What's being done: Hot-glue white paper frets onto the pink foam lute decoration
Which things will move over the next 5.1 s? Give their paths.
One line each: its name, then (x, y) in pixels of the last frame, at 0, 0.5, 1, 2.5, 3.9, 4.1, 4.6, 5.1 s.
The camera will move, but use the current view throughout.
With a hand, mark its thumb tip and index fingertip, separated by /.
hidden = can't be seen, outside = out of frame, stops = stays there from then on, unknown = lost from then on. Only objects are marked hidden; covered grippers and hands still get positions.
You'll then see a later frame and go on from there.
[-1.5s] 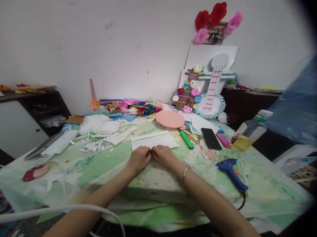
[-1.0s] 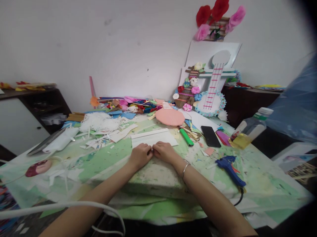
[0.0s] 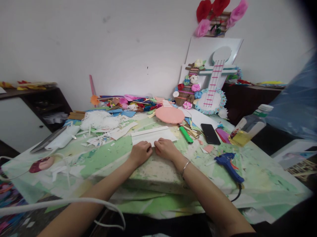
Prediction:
left hand: (149, 148)/(149, 150) (149, 148)/(150, 150) (149, 148)/(150, 150) (149, 149)/(149, 151) (143, 153)/(143, 154) (139, 153)/(139, 155) (135, 155)/(135, 157) (135, 154)/(137, 151)
right hand: (157, 148)/(156, 147) (161, 145)/(160, 145) (162, 145)/(161, 146) (180, 137)/(179, 137) (156, 148)/(157, 150) stops

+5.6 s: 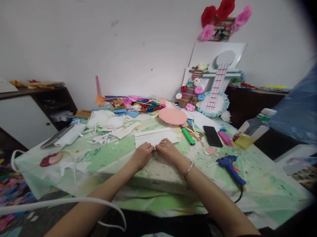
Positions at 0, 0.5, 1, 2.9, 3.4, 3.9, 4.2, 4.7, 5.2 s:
folded white paper sheet: (156, 137) (154, 139) (152, 139) (156, 145) (156, 145) (156, 145) (156, 146) (149, 141) (149, 143)
green utility knife: hidden hidden hidden (192, 135) (190, 141) (184, 139) (189, 136) (185, 139) (183, 155)
left hand: (152, 150)/(152, 153) (148, 148)/(148, 151) (143, 146)/(143, 149) unknown
right hand: (158, 150)/(158, 151) (163, 147)/(163, 149) (171, 148)/(169, 150) (199, 140)/(197, 139) (195, 144)/(195, 143) (186, 140)/(186, 141) (189, 136)/(188, 138) (186, 138)/(184, 132) (188, 162)/(185, 150)

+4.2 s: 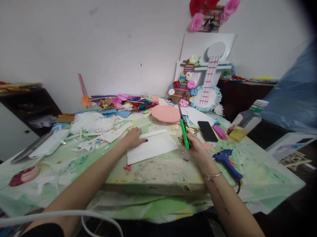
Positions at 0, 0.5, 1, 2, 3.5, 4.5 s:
folded white paper sheet: (151, 146) (143, 142) (142, 145) stops
green utility knife: (184, 134) (181, 138) (180, 155) (183, 202) (171, 182) (175, 182)
left hand: (146, 139)/(142, 135) (134, 138)/(130, 140) (140, 150)/(142, 142) (154, 153)/(156, 146) (158, 159)/(158, 145) (159, 158)/(157, 145)
right hand: (185, 134)/(183, 136) (181, 137)/(178, 130) (184, 162)/(181, 149) (192, 220)/(183, 200) (176, 194)/(173, 179) (184, 196)/(178, 181)

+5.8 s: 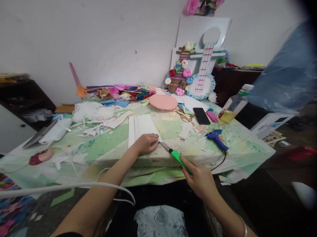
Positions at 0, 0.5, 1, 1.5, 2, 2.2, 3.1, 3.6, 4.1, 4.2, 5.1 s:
green utility knife: (177, 157) (173, 155) (169, 151) (169, 151) (171, 151) (172, 151) (176, 153) (175, 154) (168, 151) (167, 151) (167, 148)
left hand: (158, 142)/(160, 144) (159, 141)/(159, 143) (159, 141)/(159, 143) (157, 131)/(158, 129) (156, 135)/(155, 128) (156, 135)/(155, 128) (155, 135)/(154, 127) (154, 133)/(154, 127) (155, 133)/(154, 127) stops
right hand: (185, 167)/(180, 157) (180, 165)/(175, 154) (173, 158)/(171, 149) (174, 158)/(171, 149) (177, 159)/(173, 149) (178, 159)/(174, 149) (183, 160)/(178, 151) (181, 164)/(176, 153) (172, 161)/(170, 150) (171, 160)/(169, 149) (173, 155)/(170, 146)

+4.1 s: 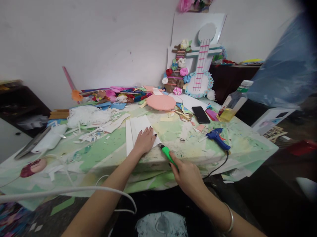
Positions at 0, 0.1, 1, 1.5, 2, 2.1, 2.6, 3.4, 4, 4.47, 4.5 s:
right hand: (173, 165)/(170, 153) (171, 163)/(169, 151) (173, 159)/(170, 148) (172, 158)/(169, 148) (171, 159)/(169, 148) (172, 159)/(170, 149) (169, 159)/(168, 148) (173, 157)/(170, 147) (173, 155)/(171, 146) stops

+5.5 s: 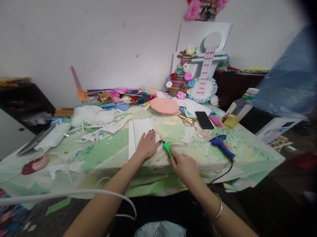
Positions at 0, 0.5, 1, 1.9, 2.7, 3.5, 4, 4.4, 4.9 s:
green utility knife: (168, 149) (169, 150) (169, 149) (167, 145) (167, 144) (165, 141) (166, 142) (165, 141) (163, 139)
right hand: (173, 158)/(171, 148) (174, 158)/(171, 148) (173, 158)/(172, 148) (173, 154)/(170, 145) (172, 153)/(170, 144) (170, 148)/(168, 140) (170, 148)/(168, 140) (168, 146)/(167, 139) (167, 144)/(165, 137)

